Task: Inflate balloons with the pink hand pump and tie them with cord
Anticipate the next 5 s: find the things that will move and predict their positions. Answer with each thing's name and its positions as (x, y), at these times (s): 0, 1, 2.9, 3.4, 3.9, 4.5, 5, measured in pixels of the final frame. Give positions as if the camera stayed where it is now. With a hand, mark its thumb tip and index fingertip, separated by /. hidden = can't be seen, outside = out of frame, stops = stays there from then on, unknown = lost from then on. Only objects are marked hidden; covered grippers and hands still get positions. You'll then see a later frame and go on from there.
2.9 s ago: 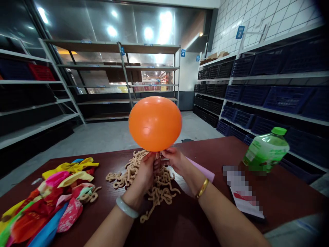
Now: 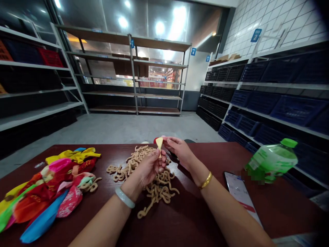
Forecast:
pale yellow balloon: (159, 143) (130, 141) (138, 143) (107, 130) (118, 134) (100, 135) (114, 137)
pink hand pump: hidden (166, 157) (173, 157) (163, 157) (166, 155) (164, 156) (167, 156)
left hand: (161, 150)/(164, 154) (130, 138)/(134, 139) (147, 141)/(149, 144) (120, 134)/(121, 135) (131, 137)/(133, 141) (120, 135)/(120, 139) (132, 139)/(133, 143)
right hand: (168, 139)/(165, 140) (164, 164)/(166, 157) unknown

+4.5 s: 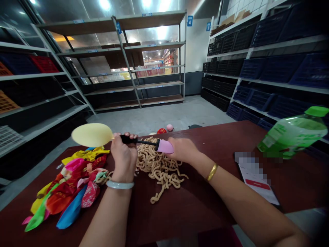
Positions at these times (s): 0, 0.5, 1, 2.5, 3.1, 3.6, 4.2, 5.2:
pale yellow balloon: (92, 135) (106, 135) (97, 133) (98, 139) (97, 137) (104, 138) (85, 142) (88, 140)
pink hand pump: (166, 147) (168, 146) (166, 148) (172, 147) (169, 147) (174, 149) stops
left hand: (119, 131)/(120, 135) (132, 133)/(134, 137) (129, 132)/(129, 136) (131, 134)/(131, 138) (128, 133)/(130, 138) (132, 135)/(135, 139) (117, 136)/(124, 139) (121, 135)/(125, 139)
right hand: (166, 152)/(170, 145) (170, 153)/(173, 145) (167, 154)/(169, 145) (172, 154)/(175, 146) (169, 155)/(172, 146) (175, 155)/(177, 147) (172, 155)/(171, 147) (174, 157)/(174, 150)

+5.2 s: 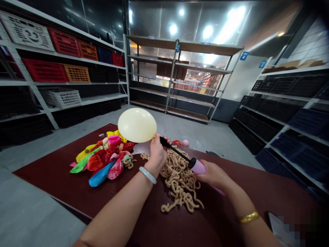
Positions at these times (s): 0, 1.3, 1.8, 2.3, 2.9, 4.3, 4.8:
pale yellow balloon: (137, 125) (133, 127) (147, 131) (130, 122) (143, 128) (119, 126) (151, 124)
left hand: (160, 132)/(160, 137) (158, 133)/(158, 137) (177, 142)/(177, 146) (159, 132)/(157, 135) (176, 141)/(177, 145) (155, 132)/(155, 135) (177, 143)/(178, 146)
right hand: (195, 175)/(196, 168) (197, 170)/(202, 165) (190, 168)/(195, 165) (196, 168)/(202, 164) (189, 167)/(195, 163) (194, 168)/(199, 164) (194, 169)/(200, 165)

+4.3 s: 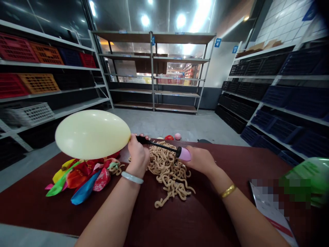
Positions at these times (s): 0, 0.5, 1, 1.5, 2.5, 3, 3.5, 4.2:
pale yellow balloon: (93, 134) (129, 126) (115, 124) (112, 132) (134, 127) (128, 121) (148, 111) (154, 113)
pink hand pump: (185, 154) (184, 155) (183, 156) (189, 157) (185, 159) (195, 150) (199, 155) (213, 163)
left hand: (137, 133)/(137, 136) (160, 140)/(162, 142) (147, 134)/(149, 137) (146, 134)/(148, 138) (163, 141)/(165, 143) (150, 135)/(151, 137) (156, 139)/(153, 143) (170, 140)/(167, 145)
right hand: (182, 159)/(187, 154) (182, 160)/(187, 155) (181, 162)/(185, 155) (186, 164)/(190, 157) (183, 163)/(176, 149) (193, 156)/(190, 144) (197, 159)/(199, 151) (183, 151)/(182, 153)

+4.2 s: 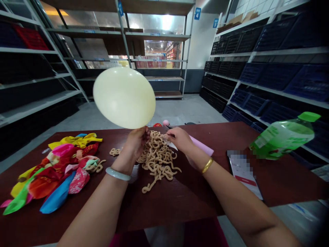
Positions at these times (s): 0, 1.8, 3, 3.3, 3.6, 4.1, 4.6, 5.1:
pale yellow balloon: (124, 98) hidden (149, 109) (154, 111) (145, 105) (148, 106) (154, 113) (158, 108)
short piece of beige cord: (166, 137) hidden (171, 131) (158, 136) (148, 131) (149, 131) (151, 132) (153, 140)
right hand: (166, 136)/(166, 138) (152, 151)/(150, 144) (172, 119)/(171, 127) (154, 123)/(153, 129) (149, 120)/(151, 133) (148, 137)/(147, 137) (157, 134)/(158, 137) (160, 136)/(157, 136)

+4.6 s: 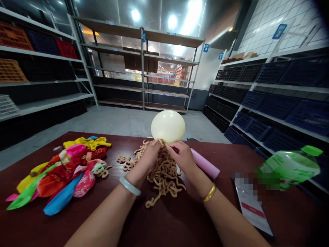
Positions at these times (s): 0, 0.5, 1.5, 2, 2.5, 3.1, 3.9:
pale yellow balloon: (168, 127) (171, 122) (171, 120) (171, 124) (169, 123) (171, 121) (170, 117)
short piece of beige cord: (162, 144) (164, 152) (171, 150) stops
left hand: (165, 142)/(163, 147) (170, 148)/(171, 148) (171, 147)/(173, 150) (169, 146)/(170, 150) (174, 148)/(176, 152) (173, 145)/(175, 149) (176, 147)/(175, 152)
right hand: (168, 147)/(168, 150) (172, 148)/(169, 148) (175, 146)/(172, 147) (173, 147)/(170, 147) (178, 146)/(177, 146) (174, 145)/(174, 145) (177, 146)/(175, 148)

